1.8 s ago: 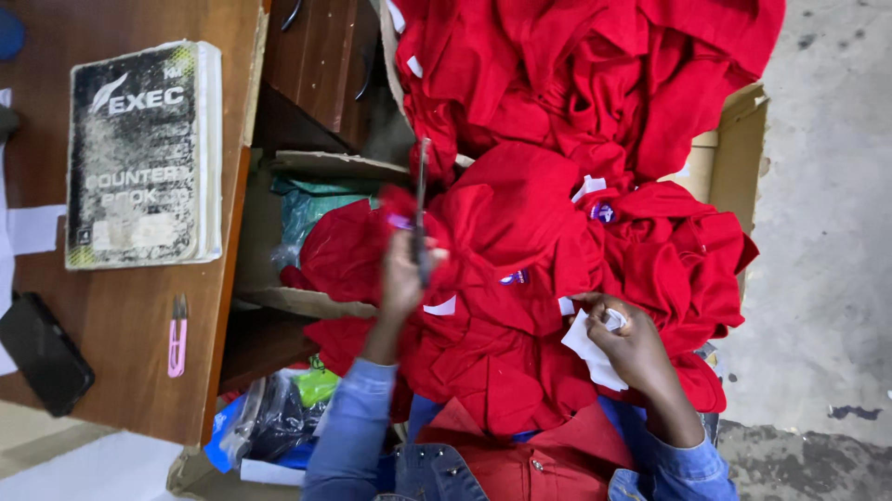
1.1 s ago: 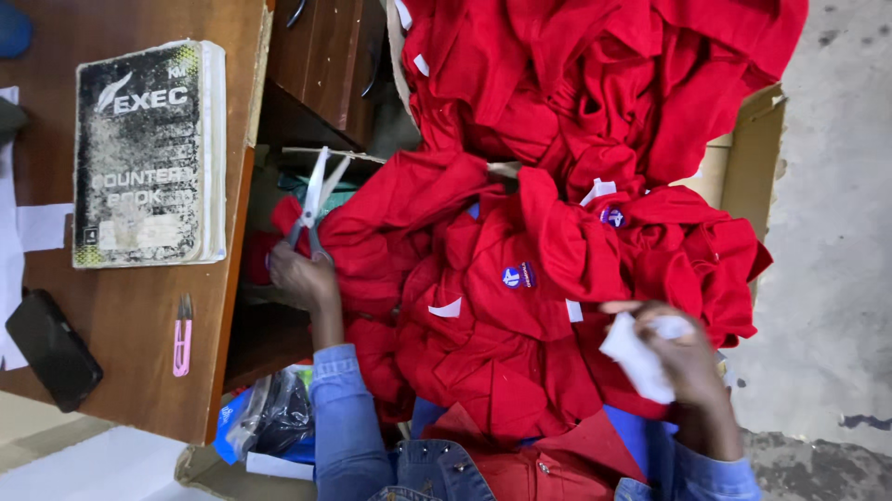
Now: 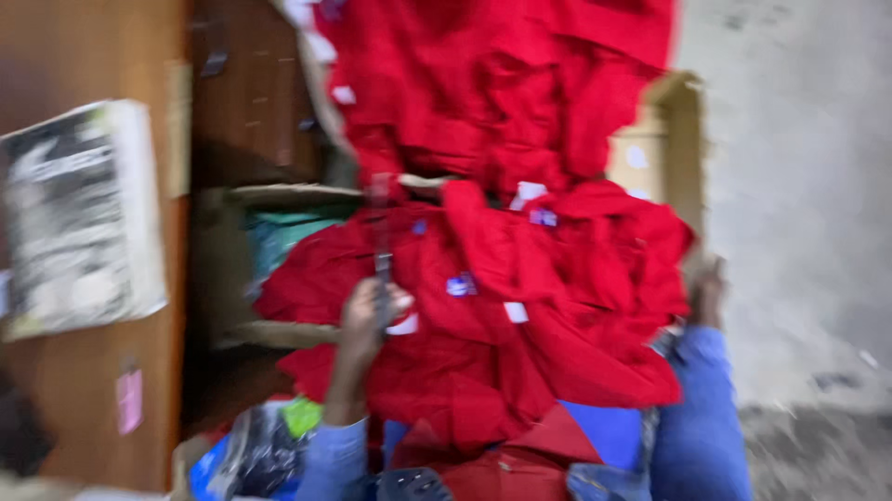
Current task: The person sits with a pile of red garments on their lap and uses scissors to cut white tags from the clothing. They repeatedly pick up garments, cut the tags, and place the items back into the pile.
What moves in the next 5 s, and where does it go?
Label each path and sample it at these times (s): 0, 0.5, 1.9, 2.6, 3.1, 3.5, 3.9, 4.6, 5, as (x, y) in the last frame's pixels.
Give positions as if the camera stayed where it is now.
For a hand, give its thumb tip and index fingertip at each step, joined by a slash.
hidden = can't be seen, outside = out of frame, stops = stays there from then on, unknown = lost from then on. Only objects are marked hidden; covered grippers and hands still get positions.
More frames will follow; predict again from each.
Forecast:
large black-handled scissors: (382, 260) (449, 256) (463, 319) (391, 252) (500, 311) (423, 279) (445, 289) (471, 312) (498, 281)
red polo shirt: (481, 264) (481, 264) (481, 272) (496, 262) (483, 262) (496, 245) (491, 245) (481, 266) (492, 261)
white fabric tag with blue logo: hidden hidden (468, 375) (510, 330) (496, 360) (486, 335) (501, 330) (538, 333) (551, 322)
left hand: (408, 302)/(391, 289) (472, 298)/(458, 284) (469, 372)/(466, 342) (423, 299)/(406, 287) (484, 373)/(478, 324) (463, 334)/(444, 306) (467, 332)/(446, 312) (495, 377)/(487, 353) (505, 340)/(512, 309)
right hand: (708, 251)/(701, 253) (518, 330)/(515, 314) (480, 328)/(468, 309) (565, 321)/(567, 347) (522, 336)/(519, 349) (508, 349)/(512, 332) (530, 327)/(560, 317) (507, 349)/(520, 375) (545, 334)/(545, 354)

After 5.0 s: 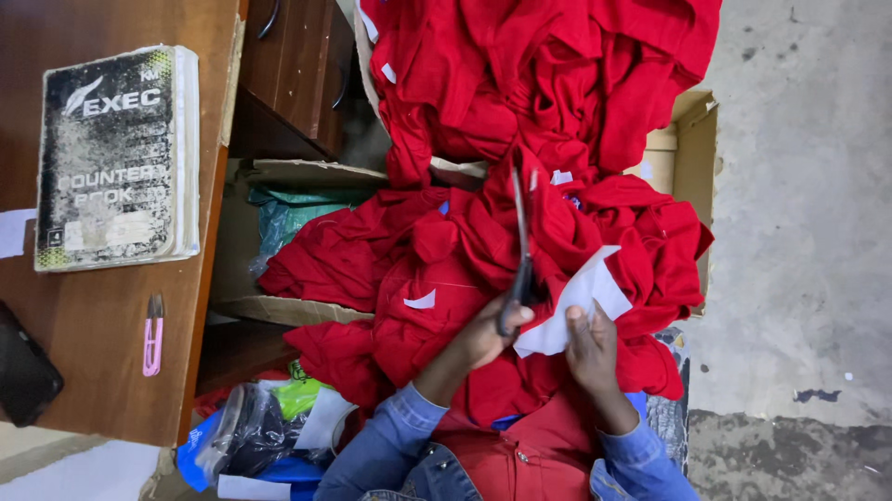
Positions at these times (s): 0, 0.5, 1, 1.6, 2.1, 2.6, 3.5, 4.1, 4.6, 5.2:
large black-handled scissors: (525, 262) (478, 403) (495, 366) (508, 365) (510, 365) (505, 365) (495, 350) (479, 359) (496, 349) (503, 351)
white fabric tag with blue logo: (577, 301) (581, 294) (583, 294) (577, 302) (569, 315) (563, 316) (557, 320) (580, 316) (571, 326) (569, 328)
left hand: (529, 317)/(536, 290) (453, 444)/(442, 435) (476, 418)/(463, 402) (492, 409)/(480, 392) (494, 413)/(478, 393) (495, 412)/(479, 391) (462, 387)/(454, 372) (449, 378)/(443, 364) (464, 388)/(456, 373) (473, 394)/(465, 377)
right hand: (574, 309)/(571, 330) (582, 285)/(579, 313) (580, 299)/(580, 301) (572, 330)/(582, 319) (560, 346)/(558, 336) (547, 346)/(545, 337) (555, 336)/(546, 334) (570, 318)/(568, 328) (560, 338)/(556, 337) (551, 355)/(572, 309)

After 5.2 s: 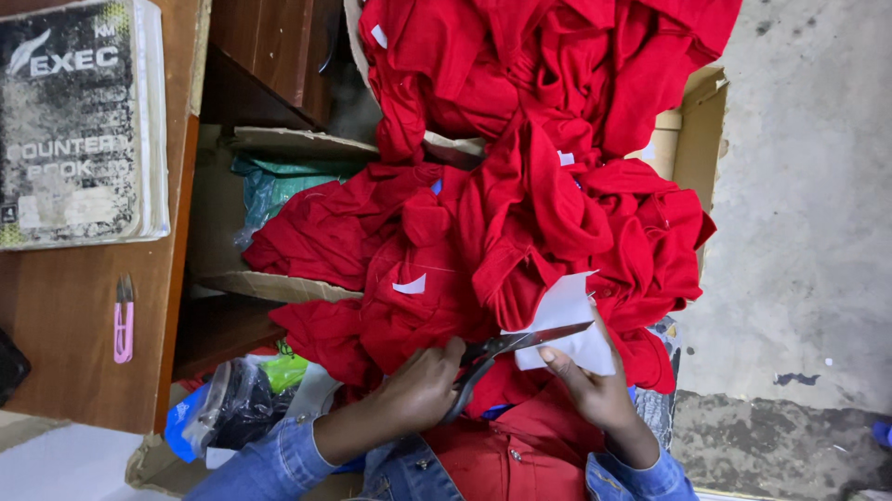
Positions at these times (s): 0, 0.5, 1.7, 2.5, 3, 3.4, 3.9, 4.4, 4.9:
large black-handled scissors: (498, 345) (489, 343) (508, 338) (516, 336) (483, 343) (450, 354) (460, 377) (470, 360) (552, 186)
red polo shirt: (527, 218) (530, 218) (531, 219) (532, 217) (525, 227) (530, 225) (521, 226) (520, 218) (480, 216)
white fabric tag with blue logo: (567, 324) (574, 333) (603, 321) (585, 341) (562, 367) (575, 362) (513, 380) (503, 386) (551, 340)
left hand: (465, 388)/(457, 370) (449, 364)/(447, 354) (467, 375)/(464, 355) (468, 369)/(468, 356) (465, 345)/(444, 329) (426, 376)/(415, 365) (412, 419)/(411, 403) (435, 400)/(425, 393) (566, 237)/(530, 196)
right hand: (548, 352)/(571, 304) (578, 332)/(575, 316) (602, 323)/(591, 321) (581, 345)/(569, 338) (592, 324)/(543, 330) (566, 345)/(567, 334) (509, 368)/(510, 364) (494, 374)/(499, 379) (542, 326)/(549, 321)

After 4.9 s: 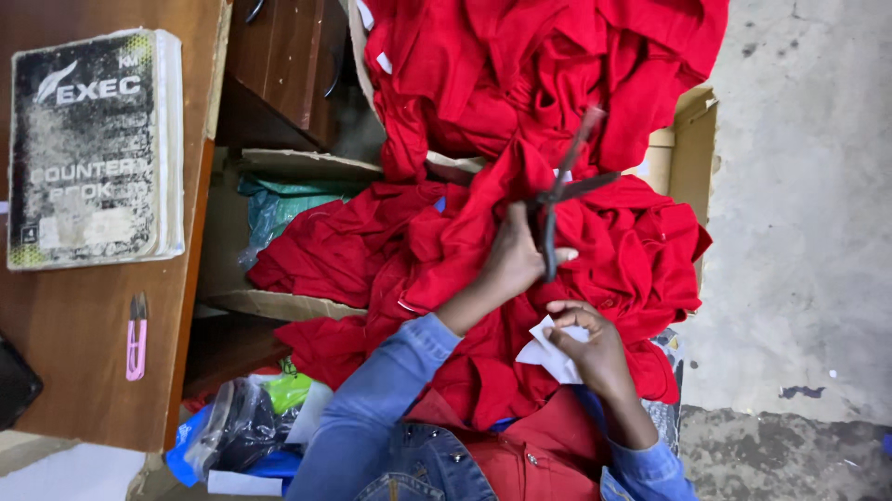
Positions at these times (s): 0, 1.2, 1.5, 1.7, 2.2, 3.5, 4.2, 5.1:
large black-handled scissors: (551, 199) (422, 208) (409, 205) (426, 213) (495, 226) (481, 272) (516, 255) (482, 267)
red polo shirt: (481, 230) (323, 236) stops
white fabric tag with blue logo: (553, 349) (719, 285) (684, 278) (692, 243) hidden hidden hidden hidden
red polo shirt: (641, 257) (641, 257) (641, 257) (641, 257) (637, 252) (600, 280) (602, 283) (616, 264)
white fabric tag: hidden hidden hidden hidden hidden (544, 348) (532, 406) (527, 333)
left hand: (565, 247)/(529, 208) (440, 249)/(423, 237) (436, 249)/(418, 239) (447, 264)/(431, 252) (505, 286)/(491, 265) (532, 326)/(508, 304) (540, 308)/(522, 280) (506, 322)/(489, 297)
right hand: (544, 335)/(551, 330) (716, 269)/(712, 266) (702, 266)/(691, 259) (702, 254)/(695, 254) (629, 202)/(640, 176) (561, 331)/(567, 312) (582, 330)/(540, 330) (602, 322)/(615, 321)

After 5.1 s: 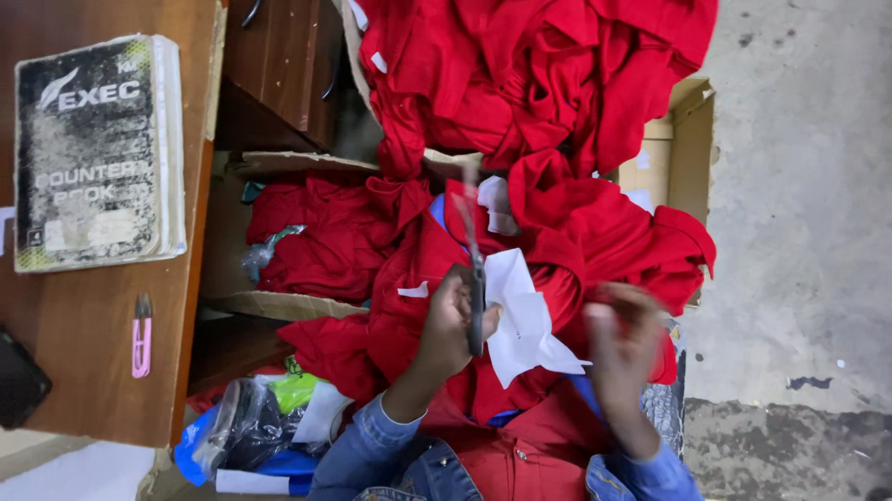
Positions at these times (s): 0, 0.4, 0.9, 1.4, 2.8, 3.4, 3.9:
large black-handled scissors: (475, 259) (507, 259) (527, 260) (521, 342) (537, 349) (544, 343) (514, 341)
red polo shirt: (606, 250) (611, 253) (615, 255) (604, 248) (593, 244) stops
white fabric tag: (521, 323) (542, 310) (573, 303) (600, 280) (599, 298) (599, 305) (605, 315)
left hand: (501, 313)/(483, 289) (518, 314)/(499, 295) (537, 319)/(526, 297) (501, 383)/(491, 377) (525, 400)/(512, 374) (529, 387)/(517, 368) (462, 365)/(465, 348)
right hand: (595, 310)/(607, 308) (564, 344)/(543, 323) (506, 355)/(544, 327) (609, 288)/(600, 285) (596, 334)/(597, 316) (588, 340)/(594, 330) (630, 340)/(587, 322)

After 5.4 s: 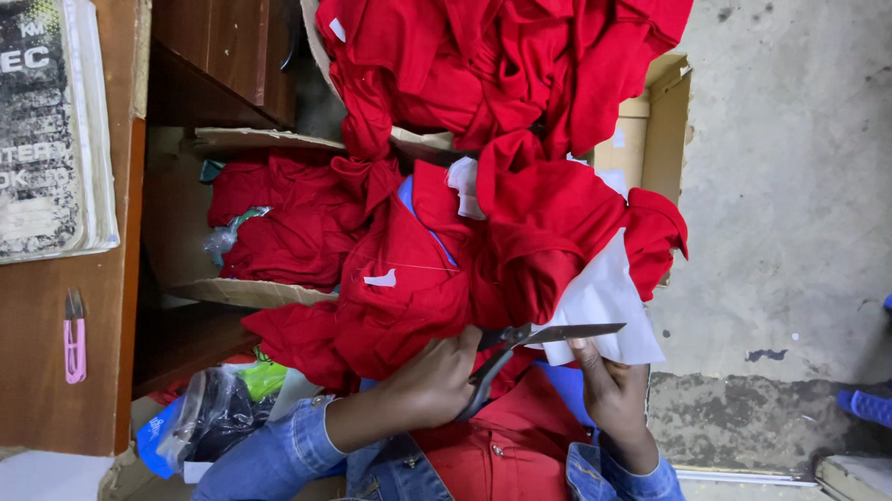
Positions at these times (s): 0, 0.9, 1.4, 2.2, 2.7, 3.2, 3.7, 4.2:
large black-handled scissors: (519, 337) (500, 326) (485, 341) (520, 333) (517, 336) (484, 345) (471, 345) (504, 340)
red polo shirt: (569, 230) (576, 230) (586, 226) (578, 232) (578, 233) (584, 238) (601, 237) (595, 246)
white fabric tag: (602, 309) (595, 326) (631, 323) (595, 337) (569, 338) (563, 357) (609, 351) (567, 355)
left hand: (477, 377)/(469, 361) (453, 323)/(444, 322) (454, 370)/(441, 360) (475, 368)/(475, 347) (474, 359)/(467, 345) (431, 356)/(434, 341) (437, 374)/(428, 361) (451, 374)/(450, 358)
right hand: (578, 334)/(586, 300) (664, 330)/(595, 289) (622, 323)/(615, 318) (589, 337)/(585, 329) (572, 341)/(565, 328) (556, 337)/(555, 338) (605, 332)/(591, 331) (559, 346)/(557, 355)

